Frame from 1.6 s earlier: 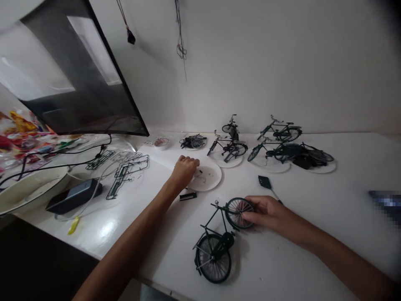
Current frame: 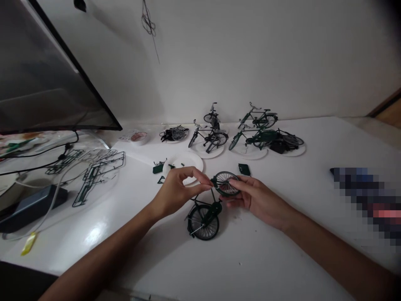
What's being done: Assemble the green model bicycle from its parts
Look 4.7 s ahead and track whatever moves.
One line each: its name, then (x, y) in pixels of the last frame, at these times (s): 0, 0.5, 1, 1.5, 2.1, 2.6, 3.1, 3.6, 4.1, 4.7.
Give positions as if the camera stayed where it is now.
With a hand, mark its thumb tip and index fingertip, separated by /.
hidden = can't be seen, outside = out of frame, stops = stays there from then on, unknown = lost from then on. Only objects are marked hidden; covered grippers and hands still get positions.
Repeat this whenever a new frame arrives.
partly assembled green model bicycle: (213, 204) (213, 195) (213, 195) (213, 195) (213, 196) (212, 197) (211, 198) (212, 216) (211, 221) (213, 222)
left hand: (213, 185)/(208, 185) (219, 189)/(209, 189) (217, 188)/(208, 188) (216, 187)/(207, 189) (216, 190)/(207, 190) (215, 190)/(207, 192) (212, 190)/(208, 193) (208, 201)/(216, 200) (212, 203)/(218, 202) (216, 206)/(219, 205)
right hand: (229, 180)/(224, 183) (231, 178)/(229, 180) (231, 179)/(229, 181) (231, 181)/(230, 181) (229, 182)/(229, 183) (230, 184)/(232, 186) (228, 184)/(229, 186) (224, 187)/(220, 189) stops

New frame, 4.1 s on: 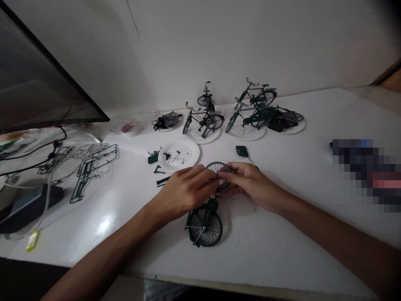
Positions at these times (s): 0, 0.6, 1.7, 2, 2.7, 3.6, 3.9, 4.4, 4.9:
partly assembled green model bicycle: (210, 204) (212, 205) (214, 208) (215, 209) (216, 209) (214, 200) (214, 200) (216, 198) (219, 197)
left hand: (210, 187)/(216, 185) (214, 190)/(217, 189) (216, 191)/(222, 189) (216, 190)/(221, 189) (215, 191)/(220, 191) (216, 192)/(224, 188) (193, 167)/(196, 165) (161, 148)/(165, 149) (188, 155)/(188, 158)
right hand: (219, 172)/(215, 174) (220, 172)/(217, 175) (219, 176)/(217, 177) (219, 176)/(217, 176) (219, 177)/(217, 178) (221, 171)/(217, 173) (217, 179)/(215, 174) (219, 173)/(217, 167) (216, 171)/(216, 163)

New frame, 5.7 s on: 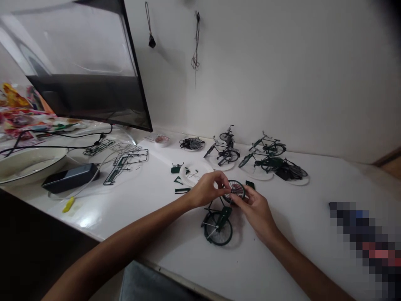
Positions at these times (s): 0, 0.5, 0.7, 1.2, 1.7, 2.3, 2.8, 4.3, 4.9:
partly assembled green model bicycle: (224, 212) (221, 214) (220, 214) (221, 217) (219, 216) (222, 223) (226, 229) (230, 218) (234, 217)
left hand: (232, 190)/(229, 187) (231, 193)/(229, 191) (229, 193)/(228, 190) (229, 194)/(230, 193) (228, 196)/(228, 192) (231, 197)/(233, 196) (232, 203)/(235, 198) (186, 243)/(193, 242) (234, 190)/(234, 184)
right hand: (230, 192)/(232, 186) (228, 196)/(228, 190) (227, 198)/(227, 190) (227, 197)/(227, 188) (227, 199)/(226, 189) (228, 199)/(226, 190) (228, 205)/(225, 193) (233, 196)/(232, 194) (235, 194)/(237, 190)

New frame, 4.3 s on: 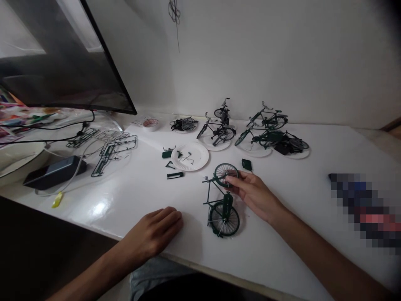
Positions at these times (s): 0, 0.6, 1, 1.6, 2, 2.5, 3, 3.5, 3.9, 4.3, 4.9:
partly assembled green model bicycle: (224, 199) (228, 198) (227, 200) (223, 202) (227, 201) (228, 200) (226, 201) (220, 197) (220, 196) (235, 197) (252, 194)
thin silver bicycle part: hidden (220, 161) (225, 165) (230, 171) (234, 171) (234, 172) hidden hidden hidden hidden hidden
left hand: (177, 228)/(185, 225) (228, 171)/(227, 165) (231, 173)/(230, 167) (226, 175)/(227, 173) (230, 174)/(232, 175) (230, 177)/(229, 177) (224, 174)/(224, 174) (226, 176)/(224, 172) (230, 177)/(228, 171) (238, 175)/(236, 172) (251, 179)/(238, 168)
right hand: (227, 177)/(226, 175) (229, 175)/(231, 170) (228, 177)/(229, 169) (224, 180)/(227, 169) (228, 176)/(231, 169) (228, 176)/(230, 169) (226, 178)/(228, 168) (225, 177)/(231, 166) (228, 177)/(235, 165) (240, 179)/(248, 165) (250, 184)/(260, 169)

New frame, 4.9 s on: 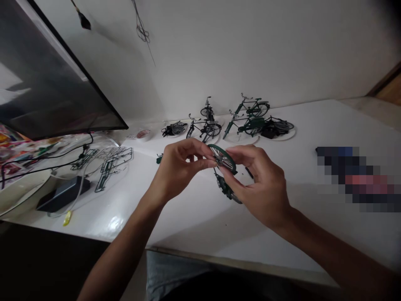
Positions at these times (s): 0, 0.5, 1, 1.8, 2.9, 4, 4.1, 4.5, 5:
partly assembled green model bicycle: (224, 176) (225, 177) (224, 189) (225, 192) (224, 191) (226, 191) stops
left hand: (221, 163)/(211, 156) (220, 160)/(225, 158) (217, 167)/(220, 165) (215, 173)/(221, 169) (218, 175)/(222, 171) (214, 171)/(218, 173) (215, 175)/(218, 172) (212, 170)/(217, 172) (213, 174)/(216, 175)
right hand: (224, 168)/(225, 152) (222, 162)/(231, 144) (219, 167)/(221, 147) (218, 170)/(219, 152) (218, 171)/(217, 153) (215, 172)/(214, 159) (215, 173)/(214, 158) (214, 173)/(211, 160) (214, 175)/(210, 164)

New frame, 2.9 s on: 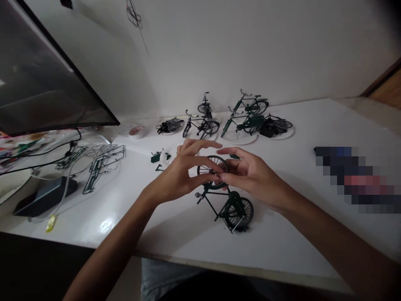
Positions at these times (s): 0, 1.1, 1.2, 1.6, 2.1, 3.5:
partly assembled green model bicycle: (224, 195) (226, 194) (227, 194) (227, 194) (227, 195) (253, 238)
left hand: (218, 178)/(223, 173) (214, 173)/(218, 175) (215, 177)/(219, 174) (211, 171)/(216, 174) (213, 176)/(215, 177) (265, 247)/(258, 254)
right hand: (218, 173)/(217, 153) (215, 174)/(214, 159) (215, 174)/(213, 158) (214, 174)/(209, 160) (213, 177)/(209, 164) (256, 231)/(222, 209)

